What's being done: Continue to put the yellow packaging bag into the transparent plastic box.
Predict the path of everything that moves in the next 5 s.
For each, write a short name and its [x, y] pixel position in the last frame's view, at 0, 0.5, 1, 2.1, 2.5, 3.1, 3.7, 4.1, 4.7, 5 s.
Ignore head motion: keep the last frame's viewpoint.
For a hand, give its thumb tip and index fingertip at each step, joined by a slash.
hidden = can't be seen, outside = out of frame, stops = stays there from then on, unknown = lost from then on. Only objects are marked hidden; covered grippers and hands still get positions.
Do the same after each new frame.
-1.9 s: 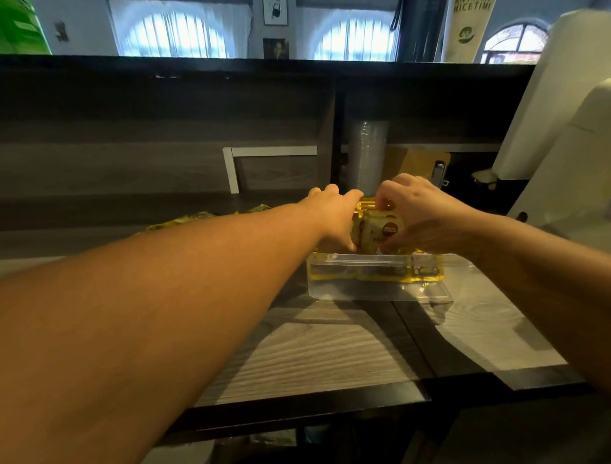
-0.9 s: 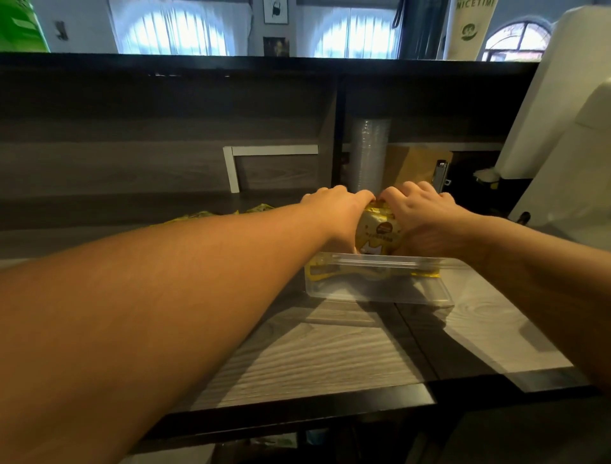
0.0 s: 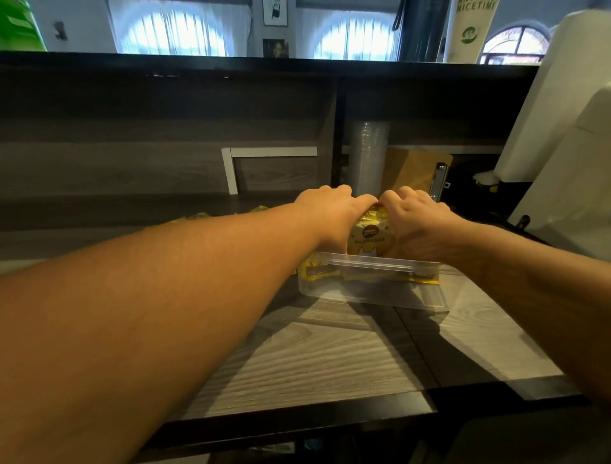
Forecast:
yellow cat-print packet: [369, 244] [370, 245] [364, 257] [364, 257] [364, 257] hidden hidden hidden hidden hidden
yellow cat-print packet: hidden hidden hidden [142, 245] [136, 247] [181, 220] [382, 223] [375, 253] [370, 254] [367, 253]
yellow cat-print packet: hidden hidden hidden [211, 248] [215, 237] [229, 202] [456, 172] [473, 186] [434, 228] [415, 248]
left hand: [354, 256]/[376, 195] [354, 261]/[378, 193] [260, 210]/[256, 174] [129, 229]/[164, 220] [111, 224]/[149, 226] [181, 233]/[185, 217] [378, 214]/[384, 183] [391, 235]/[399, 227] [392, 239]/[383, 200] [378, 247]/[387, 199]
right hand: [370, 260]/[376, 205] [369, 259]/[369, 201] [271, 189]/[278, 155] [233, 249]/[218, 231] [240, 222]/[226, 197] [243, 196]/[251, 161] [463, 165]/[476, 155] [488, 181]/[519, 159] [431, 208]/[413, 186] [407, 226]/[395, 200]

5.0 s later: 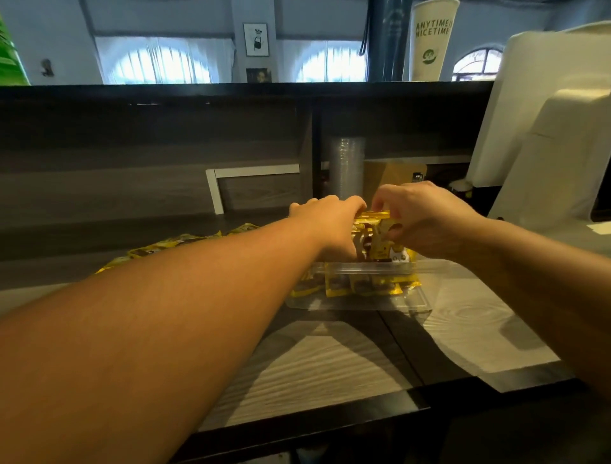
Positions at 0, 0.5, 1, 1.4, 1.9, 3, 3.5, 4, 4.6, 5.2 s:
yellow cat-print packet: [393, 251] [387, 251] [391, 256] [389, 266] stops
yellow cat-print packet: hidden hidden hidden [258, 273] [206, 272] [206, 278] [205, 261] [195, 226] [319, 234] [319, 267]
yellow cat-print packet: hidden hidden hidden hidden hidden [198, 253] [200, 235] [233, 192] [385, 179] [369, 220]
left hand: [359, 254]/[365, 207] [367, 262]/[360, 212] [371, 255]/[359, 211] [307, 210]/[296, 181] [203, 280]/[200, 250] [205, 287]/[199, 259] [202, 271]/[199, 265] [150, 191]/[161, 189] [311, 239]/[330, 185] [319, 252]/[320, 210]
right hand: [385, 231]/[372, 206] [391, 256]/[363, 198] [386, 256]/[358, 202] [311, 223]/[304, 162] [222, 279]/[227, 251] [202, 252]/[206, 212] [213, 232]/[211, 189] [251, 180]/[253, 163] [399, 174]/[408, 142] [369, 203]/[367, 173]

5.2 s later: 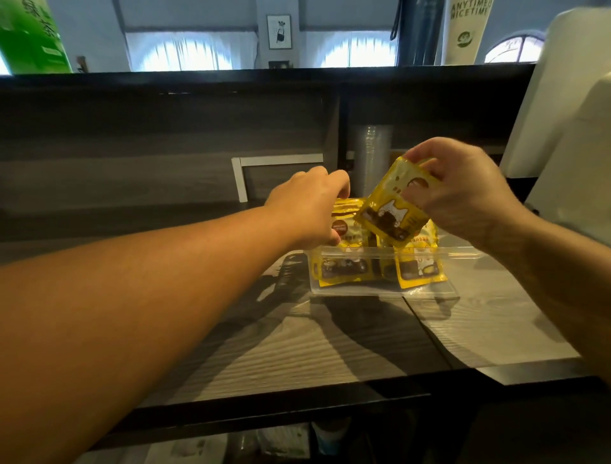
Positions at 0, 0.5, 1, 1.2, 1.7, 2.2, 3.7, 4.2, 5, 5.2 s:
yellow cat-print packet: [345, 251] [332, 260] [334, 262] [334, 261] [301, 260] hidden hidden hidden hidden hidden
yellow cat-print packet: [399, 203] [373, 251] [377, 251] [374, 245] [342, 258] hidden hidden hidden hidden hidden
yellow cat-print packet: hidden hidden hidden hidden hidden hidden [170, 235] [175, 219] [368, 196] [392, 224]
yellow cat-print packet: hidden hidden hidden hidden hidden hidden [208, 226] [216, 210] [451, 173] [469, 177]
left hand: [345, 237]/[347, 195] [348, 244]/[364, 193] [359, 252]/[362, 201] [360, 250]/[363, 202] [323, 220]/[315, 171] [192, 236]/[189, 217] [167, 239]/[162, 218] [169, 211]/[168, 200] [370, 186]/[369, 165] [399, 215]/[399, 193]
right hand: [399, 187]/[398, 156] [365, 237]/[357, 208] [383, 248]/[358, 190] [374, 246]/[362, 197] [322, 232]/[312, 171] [205, 230]/[195, 197] [215, 217]/[214, 216] [237, 177]/[234, 184] [463, 152]/[475, 121] [481, 155]/[495, 127]

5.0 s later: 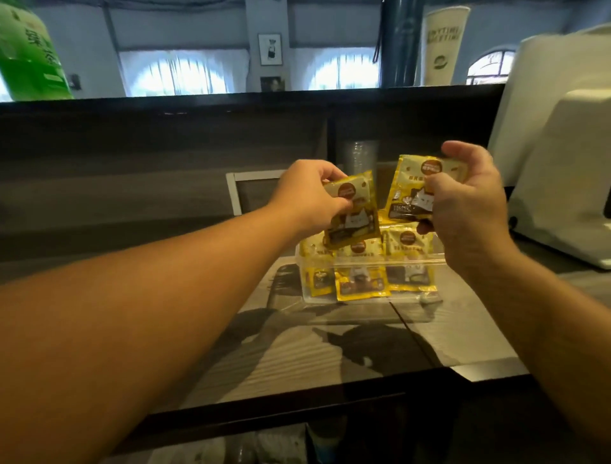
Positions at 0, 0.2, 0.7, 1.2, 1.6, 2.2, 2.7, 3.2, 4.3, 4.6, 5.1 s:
yellow cat-print packet: [351, 209] [375, 234] [376, 263] [372, 264] [369, 256] [359, 256] hidden hidden hidden hidden hidden
yellow cat-print packet: [422, 188] [439, 191] [416, 224] [410, 266] [404, 263] [391, 258] [392, 263] hidden hidden hidden hidden
yellow cat-print packet: hidden hidden hidden hidden hidden hidden hidden hidden [166, 275] [170, 275] [226, 219]
yellow cat-print packet: hidden hidden hidden hidden hidden hidden hidden hidden [223, 256] [213, 239] [303, 194]
left hand: [353, 200]/[351, 181] [381, 227]/[380, 206] [376, 245]/[366, 229] [374, 269]/[373, 198] [360, 282]/[373, 200] [353, 278]/[362, 202] [329, 220]/[318, 179] [191, 259]/[186, 235] [163, 280]/[150, 225] [157, 274]/[163, 239] [213, 207]/[218, 197]
right hand: [433, 169]/[443, 141] [450, 171]/[461, 146] [409, 213]/[415, 186] [405, 260]/[381, 206] [395, 266]/[370, 208] [382, 258]/[359, 211] [364, 243]/[337, 187] [226, 249]/[212, 222] [217, 254]/[222, 210] [217, 221]/[210, 197] [308, 163]/[303, 146]

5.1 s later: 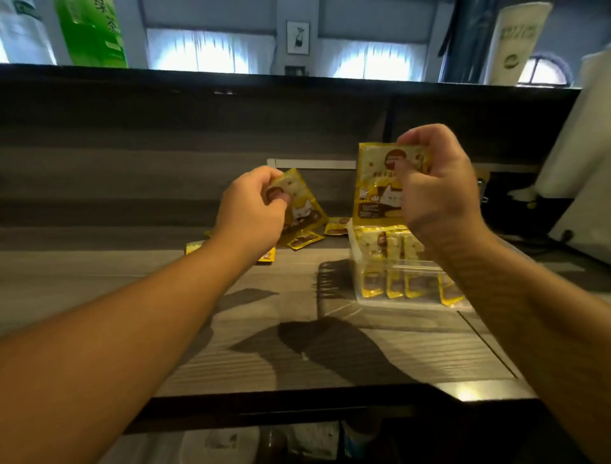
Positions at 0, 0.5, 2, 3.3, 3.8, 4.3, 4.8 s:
yellow cat-print packet: [296, 204] [402, 222] hidden hidden hidden hidden hidden
yellow cat-print packet: [389, 185] [489, 196] hidden hidden hidden hidden hidden
yellow cat-print packet: hidden hidden [258, 252] [220, 222] [280, 176] [434, 227] [436, 273]
yellow cat-print packet: hidden hidden hidden [266, 260] [349, 186] [518, 184] [512, 208]
left hand: [285, 190]/[291, 180] [409, 206]/[410, 190] [250, 242]/[251, 231] [201, 208]/[208, 198] [257, 166]/[258, 159] [417, 217]/[433, 200] [441, 254]/[437, 231]
right hand: [398, 154]/[400, 134] [509, 166]/[519, 152] [300, 217]/[294, 217] [256, 262]/[264, 221] [353, 181]/[359, 138] [517, 179]/[543, 138] [512, 188]/[528, 164]

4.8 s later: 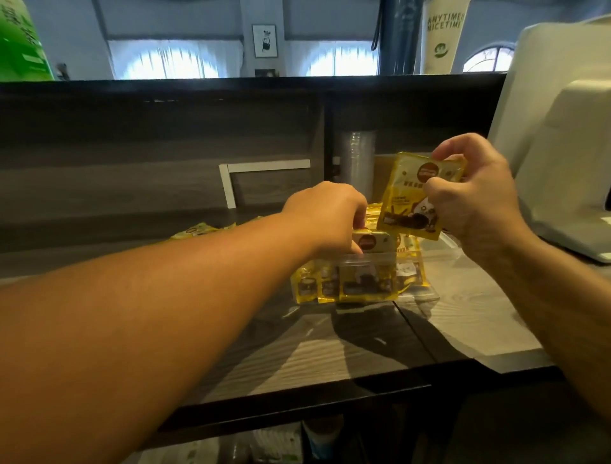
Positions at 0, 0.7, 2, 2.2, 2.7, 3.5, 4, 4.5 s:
yellow cat-print packet: [367, 266] [347, 271] hidden hidden hidden hidden hidden hidden
yellow cat-print packet: [420, 195] [381, 266] hidden hidden hidden [384, 264] stops
yellow cat-print packet: hidden hidden [182, 268] [176, 276] [171, 225] [285, 185] [378, 165] [376, 157]
yellow cat-print packet: hidden hidden [196, 254] [201, 249] [207, 265] [372, 157] [442, 188] [431, 187]
left hand: [368, 246]/[365, 224] [358, 233]/[360, 227] [186, 259]/[170, 228] [181, 251]/[166, 230] [149, 192]/[148, 189] [274, 161]/[270, 159] [363, 142]/[367, 135] [370, 133]/[368, 129]
right hand: [425, 175]/[434, 150] [381, 234]/[378, 235] [199, 254]/[195, 234] [189, 255]/[203, 228] [185, 257]/[210, 230] [359, 148]/[366, 125] [437, 174]/[429, 155] [430, 178]/[423, 172]

